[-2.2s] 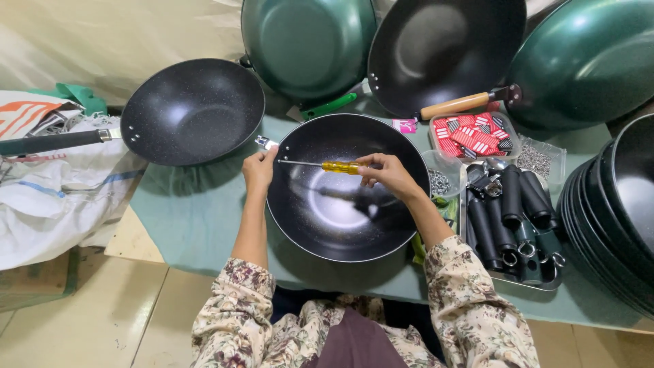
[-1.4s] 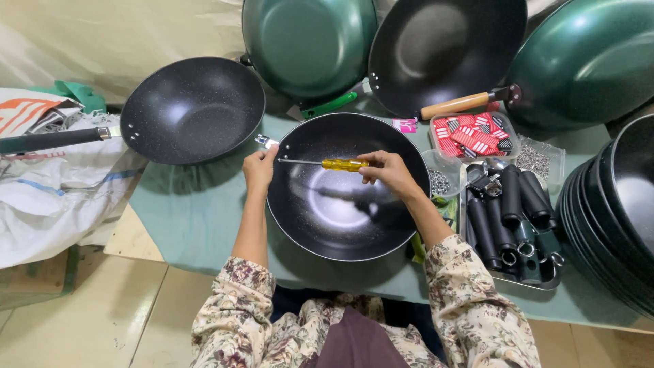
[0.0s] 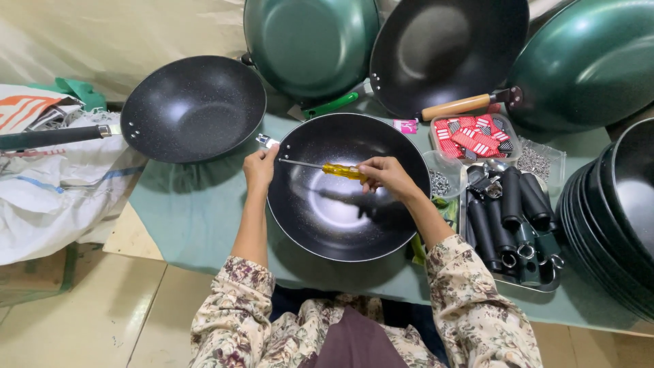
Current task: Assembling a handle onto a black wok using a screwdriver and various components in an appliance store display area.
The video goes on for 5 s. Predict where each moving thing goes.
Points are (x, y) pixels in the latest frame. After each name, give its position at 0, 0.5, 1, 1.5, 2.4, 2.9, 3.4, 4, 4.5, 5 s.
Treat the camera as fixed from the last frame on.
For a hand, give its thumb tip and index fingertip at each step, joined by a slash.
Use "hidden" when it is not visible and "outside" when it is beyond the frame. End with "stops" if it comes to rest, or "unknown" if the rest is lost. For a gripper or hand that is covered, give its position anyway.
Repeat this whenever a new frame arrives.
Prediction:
yellow-handled screwdriver: (332, 169) (333, 173) (334, 171) (334, 169) (334, 168) (335, 168) (334, 173) (336, 175) (334, 176) (346, 170)
left hand: (277, 147)/(274, 162) (278, 147)/(276, 162) (277, 147)/(275, 162) (278, 148)/(276, 162) (279, 148)/(275, 162) (274, 158)/(272, 160) (275, 161)/(273, 159) (278, 161)/(275, 157) (276, 160)/(271, 156) (268, 162)/(268, 150)
right hand: (359, 169)/(358, 168) (361, 176)/(359, 171) (359, 180)/(359, 171) (361, 181)/(360, 166) (361, 176)/(361, 165) (364, 180)/(362, 164) (364, 174)/(362, 173) (361, 185)/(363, 175) (357, 183)/(360, 177) (375, 177)/(375, 173)

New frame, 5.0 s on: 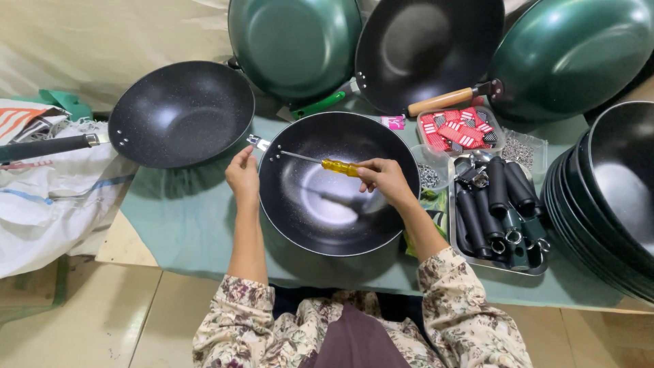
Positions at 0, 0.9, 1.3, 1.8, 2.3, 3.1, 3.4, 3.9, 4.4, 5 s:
yellow-handled screwdriver: (331, 165) (473, 252) (455, 257) (444, 241) (443, 228) hidden hidden (447, 240) stops
green patterned cloth: (434, 217) (433, 224) (429, 225) (418, 219) stops
left hand: (252, 160)/(251, 148) (431, 255)/(442, 239) (420, 252)/(427, 240) (435, 279)/(440, 273) (388, 246)/(401, 228) (297, 269)/(315, 265) (268, 246)/(291, 231) (272, 223)/(271, 186) (261, 178)/(273, 146) (297, 148)/(305, 131)
right hand: (359, 170)/(360, 166) (495, 288)/(499, 281) (458, 287)/(471, 283) (436, 278)/(440, 256) (434, 219)/(435, 211) (416, 190)/(417, 174) (410, 217)/(417, 194) (380, 248)/(394, 218) (419, 193)/(420, 183) (407, 199)/(411, 183)

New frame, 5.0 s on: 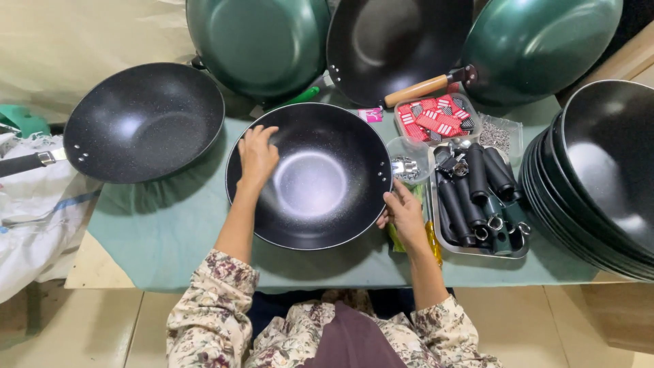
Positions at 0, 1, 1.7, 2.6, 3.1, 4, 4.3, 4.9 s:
black handle grip: (477, 173) (482, 176) (469, 187) (457, 192) (450, 190) (443, 188) stops
left hand: (271, 149)/(278, 130) (444, 192)/(459, 184) (401, 186)/(408, 171) (400, 194)/(408, 180) (400, 191)/(407, 177) (404, 192)/(408, 177) (403, 190)/(406, 176) (419, 197)/(422, 167)
right hand: (387, 194)/(390, 178) (483, 192)/(503, 181) (508, 200)/(509, 186) (489, 202)/(493, 185) (485, 197)/(483, 183) (471, 196)/(477, 181) (463, 191)/(470, 176) (464, 189)/(470, 175)

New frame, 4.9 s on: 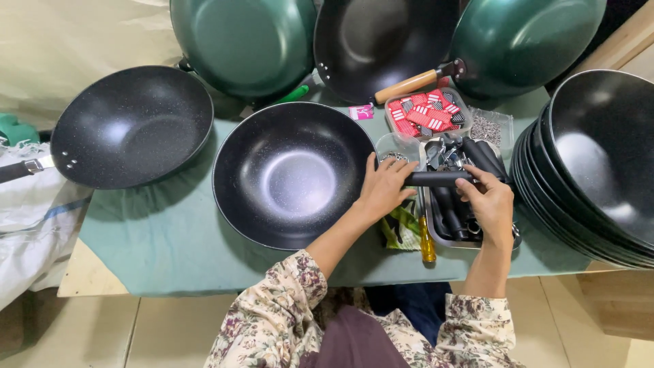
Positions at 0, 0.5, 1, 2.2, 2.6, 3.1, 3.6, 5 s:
black handle grip: (435, 179) (438, 179) (436, 179) (430, 177) (427, 178) (426, 177) (427, 177) (417, 177)
green end cap with ring bolt: hidden (485, 202) (495, 203) (478, 190) (475, 181) (471, 177) stops
left hand: (413, 192)/(416, 162) (416, 187)/(423, 169) (414, 188)/(422, 170) (409, 187)/(418, 166) (407, 187)/(416, 167) (408, 186)/(417, 167) (421, 189)/(421, 159) (460, 189)/(458, 163)
right hand: (458, 183)/(465, 168) (499, 215)/(509, 206) (510, 217)/(510, 216) (540, 204)/(534, 203) (522, 180)/(511, 183) (487, 170)/(492, 165) (489, 169)/(488, 170) (482, 179)/(495, 157)

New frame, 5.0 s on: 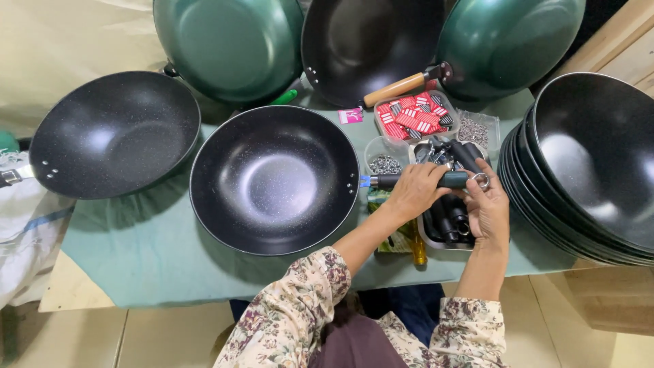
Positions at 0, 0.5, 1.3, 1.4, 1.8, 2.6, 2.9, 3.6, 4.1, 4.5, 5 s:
right hand: (471, 181)/(482, 160) (486, 186)/(487, 173) (486, 182)/(482, 168) (485, 178)/(479, 171) (484, 174)/(481, 166) (479, 174)/(476, 171) (479, 170)/(476, 171) (478, 166)/(472, 172) (474, 174)/(473, 171) (475, 175)/(473, 171) (472, 169)/(468, 186)

